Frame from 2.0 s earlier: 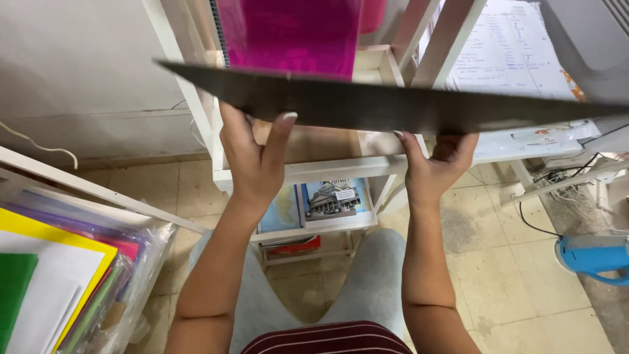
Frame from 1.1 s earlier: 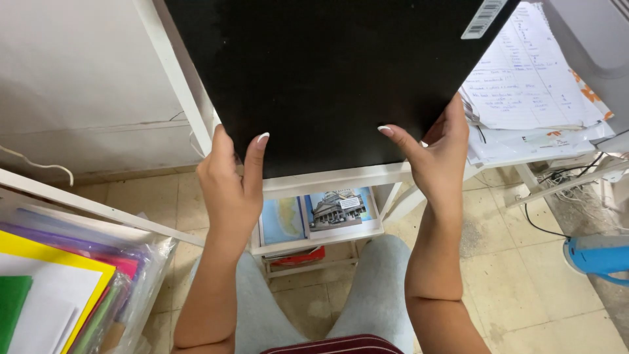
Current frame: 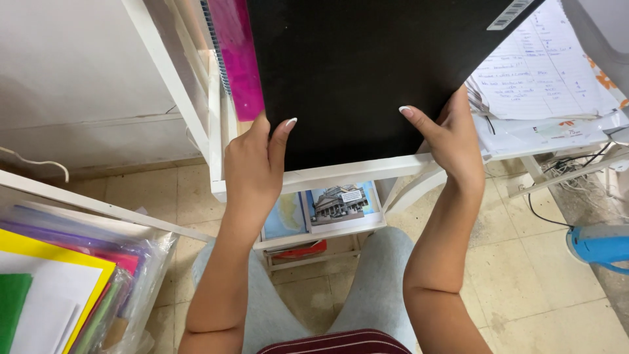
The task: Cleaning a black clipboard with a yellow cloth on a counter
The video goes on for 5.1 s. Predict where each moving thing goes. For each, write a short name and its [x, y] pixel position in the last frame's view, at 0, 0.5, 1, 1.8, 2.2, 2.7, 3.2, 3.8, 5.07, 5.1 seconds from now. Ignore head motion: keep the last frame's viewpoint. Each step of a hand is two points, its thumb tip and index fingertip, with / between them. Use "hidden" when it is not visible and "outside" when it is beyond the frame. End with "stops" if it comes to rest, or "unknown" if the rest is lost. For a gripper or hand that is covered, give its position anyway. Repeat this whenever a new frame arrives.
large black board with barcode label: [374, 59] [226, 65] [318, 63] [321, 69] [292, 70] [386, 184] [280, 223] hidden hidden hidden
left hand: [285, 121]/[276, 145] [153, 185]/[140, 194] [239, 139]/[232, 132] [232, 133]/[238, 134] [212, 139]/[218, 134] [275, 162]/[290, 144] outside unknown
right hand: [403, 105]/[441, 59] [361, 119]/[417, 55] [400, 111]/[438, 82] [377, 127]/[413, 82] [359, 153]/[393, 96] [416, 140]/[431, 107] [367, 118]/[351, 122] unknown

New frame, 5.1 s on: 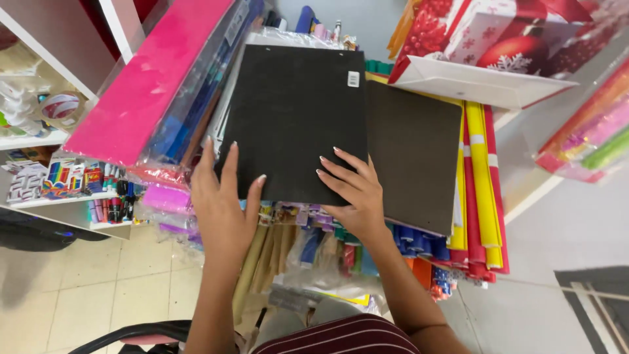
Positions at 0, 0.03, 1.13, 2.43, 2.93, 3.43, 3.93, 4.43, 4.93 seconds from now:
large black board with barcode label: [298, 123] [300, 123] [273, 105] [273, 105] hidden hidden hidden hidden hidden
black clipboard with small white sticker: [413, 155] [413, 155] [421, 177] outside hidden hidden hidden hidden hidden
left hand: [264, 180]/[239, 147] [269, 178]/[244, 144] [375, 242]/[402, 212] outside unknown
right hand: [316, 185]/[317, 173] [316, 179]/[316, 166] [400, 250]/[404, 213] outside unknown

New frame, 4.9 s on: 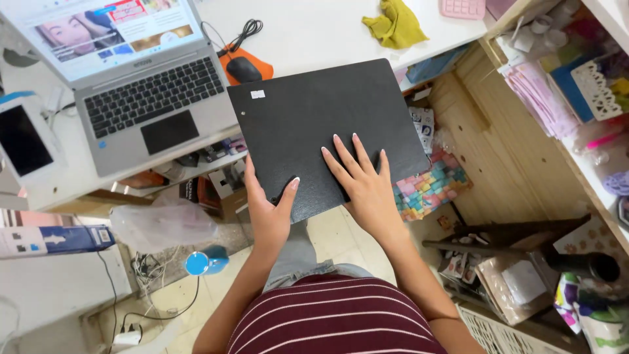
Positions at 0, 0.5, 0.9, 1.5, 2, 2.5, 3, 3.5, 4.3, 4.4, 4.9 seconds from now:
black clipboard with small white sticker: [327, 136] outside outside [359, 12] [358, 16] stops
yellow cloth: [395, 26] [395, 26] [399, 17] [375, 13] [351, 41] [347, 34] [361, 26] [374, 20] [374, 35] [389, 29] [399, 33]
left hand: [297, 180]/[248, 153] [285, 26]/outside [297, 8]/outside [336, 6]/outside [324, 10]/outside [323, 13]/outside [319, 10]/outside [319, 16]/outside stops
right hand: [347, 202]/[323, 151] [354, 50]/outside [392, 23]/[393, 0] [373, 20]/outside [346, 47]/[345, 20] [339, 38]/[339, 6] [346, 29]/[342, 12] [359, 20]/outside [361, 41]/[352, 17] [373, 29]/[371, 6] [383, 38]/[380, 10]

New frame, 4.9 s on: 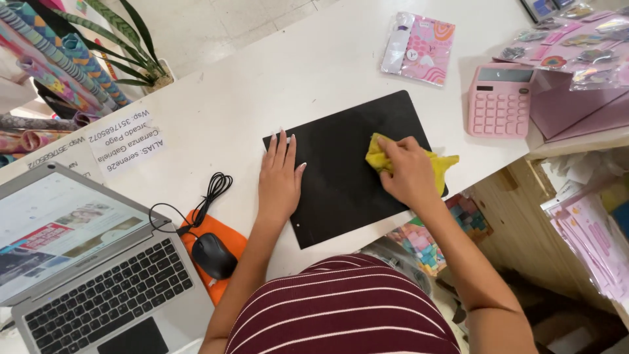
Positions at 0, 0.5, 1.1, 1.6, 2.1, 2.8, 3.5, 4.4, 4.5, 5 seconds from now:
black clipboard with small white sticker: [356, 167] [346, 180] [346, 183] [346, 184] [345, 182] [346, 183] [347, 184] [344, 187] [344, 186] [350, 187]
yellow cloth: [408, 164] [357, 168] [329, 172] [343, 159] [335, 161] [335, 155] [342, 178] [341, 187] [346, 179] [334, 183]
left hand: [303, 163]/[294, 138] [280, 171]/[265, 148] [268, 173]/[268, 144] [264, 178]/[269, 146] [279, 172]/[285, 145] [279, 174]/[285, 145] [290, 164]/[284, 142] [288, 165]/[283, 141] [287, 166]/[283, 141] [283, 182]/[286, 155]
right hand: [387, 174]/[381, 142] [335, 176]/[324, 151] [310, 185]/[304, 183] [322, 162]/[306, 140] [311, 173]/[291, 149] [310, 164]/[293, 137] [326, 190]/[305, 166] [323, 206]/[303, 186] [330, 188]/[313, 167] [313, 201]/[294, 188]

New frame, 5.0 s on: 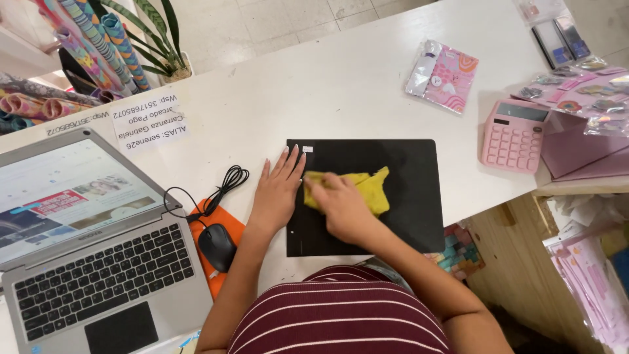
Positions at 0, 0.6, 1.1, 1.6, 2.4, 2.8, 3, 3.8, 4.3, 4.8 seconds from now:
black clipboard with small white sticker: [364, 197] [363, 200] [363, 201] [363, 199] [364, 200] [366, 198] [367, 191] [377, 179] [381, 172] [382, 172]
yellow cloth: [349, 191] [348, 171] [330, 185] [330, 188] [331, 174] [334, 185] [339, 180] [352, 186] [356, 188] [354, 182]
left hand: [298, 183]/[305, 157] [297, 195]/[294, 159] [293, 203]/[286, 148] [290, 203]/[283, 146] [295, 204]/[279, 144] [295, 199]/[288, 151] [305, 226]/[296, 161] [308, 208]/[299, 160] [314, 215]/[312, 163] [317, 221]/[311, 153]
right hand: [327, 205]/[309, 190] [332, 180]/[310, 156] [311, 196]/[292, 166] [304, 198]/[292, 167] [303, 179]/[292, 147] [316, 193]/[302, 179] [317, 188]/[303, 167] [330, 198]/[322, 193] [333, 200]/[316, 196] [330, 191]/[320, 186]

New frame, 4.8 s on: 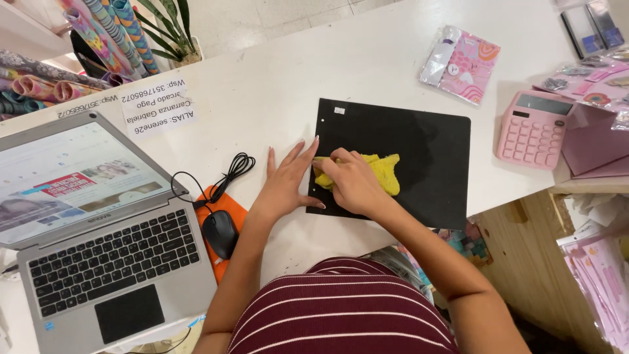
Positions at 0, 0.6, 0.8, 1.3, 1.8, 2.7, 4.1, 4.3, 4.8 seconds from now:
black clipboard with small white sticker: [390, 163] [391, 164] [391, 164] [393, 166] [394, 168] [400, 168] [404, 169] stops
yellow cloth: [361, 173] [364, 176] [364, 178] [361, 182] [360, 184] [372, 185] [384, 186] [373, 199] [375, 195]
left hand: [322, 211]/[317, 142] [322, 208]/[317, 144] [323, 211]/[317, 145] [323, 210]/[318, 145] [324, 213]/[316, 143] [332, 211]/[326, 154] [333, 221]/[329, 155] [324, 214]/[329, 155] [329, 215]/[332, 154]
right hand: [336, 181]/[325, 175] [330, 201]/[329, 183] [333, 182]/[329, 156] [320, 192]/[318, 166] [328, 200]/[315, 175] [344, 197]/[333, 188] [348, 187]/[341, 183] [333, 209]/[329, 208] [345, 208]/[337, 200]

